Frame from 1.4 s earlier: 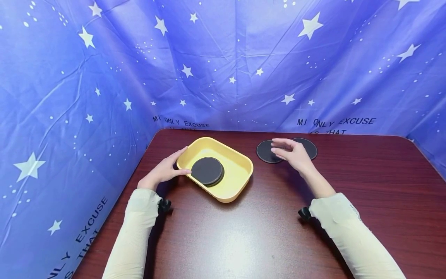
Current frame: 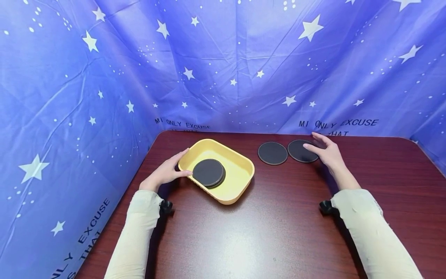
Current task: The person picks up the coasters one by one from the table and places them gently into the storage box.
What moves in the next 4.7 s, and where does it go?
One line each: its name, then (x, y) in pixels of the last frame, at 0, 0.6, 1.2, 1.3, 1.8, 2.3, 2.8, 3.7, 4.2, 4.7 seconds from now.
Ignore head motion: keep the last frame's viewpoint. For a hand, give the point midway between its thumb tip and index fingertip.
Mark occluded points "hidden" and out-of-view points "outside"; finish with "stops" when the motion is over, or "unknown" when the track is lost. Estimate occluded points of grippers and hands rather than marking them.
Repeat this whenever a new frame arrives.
round black coaster: (303, 151) (303, 151) (303, 151) (303, 150) (304, 150) (304, 150) (305, 147) (290, 149) (276, 148) (263, 148)
right hand: (314, 138) (316, 146) (315, 150) (314, 150) (317, 147) (319, 146) (320, 143) (307, 142) (294, 141) (281, 141)

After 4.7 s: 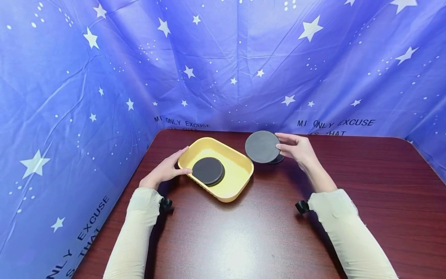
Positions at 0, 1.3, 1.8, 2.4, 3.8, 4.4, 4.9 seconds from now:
round black coaster: (263, 146) (227, 158) (219, 162) (213, 166) (207, 169) stops
right hand: (280, 140) (243, 148) (233, 153) (226, 158) (223, 158) (230, 150) (242, 145)

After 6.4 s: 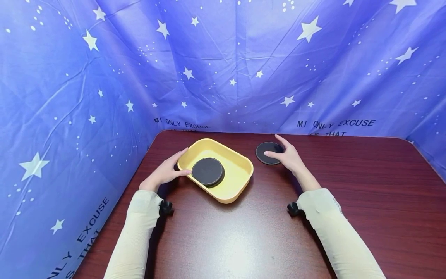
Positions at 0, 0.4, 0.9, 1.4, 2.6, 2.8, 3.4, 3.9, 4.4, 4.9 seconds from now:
round black coaster: (270, 153) (270, 153) (270, 153) (270, 152) (264, 146) (261, 144) (250, 146) (237, 151) (229, 154) (220, 161)
right hand: (275, 143) (280, 147) (279, 153) (279, 152) (283, 143) (280, 141) (268, 142) (255, 145) (246, 148) (236, 153)

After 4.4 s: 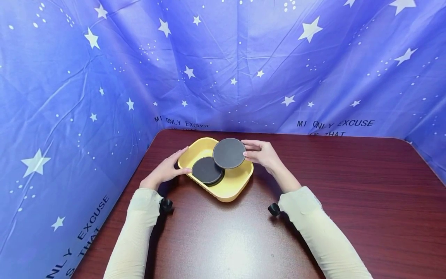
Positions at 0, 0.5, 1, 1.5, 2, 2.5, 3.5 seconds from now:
round black coaster: (229, 153) (221, 160) (214, 166) (210, 167) stops
right hand: (246, 147) (237, 152) (228, 158) (225, 161) (224, 162) (223, 162) (227, 159)

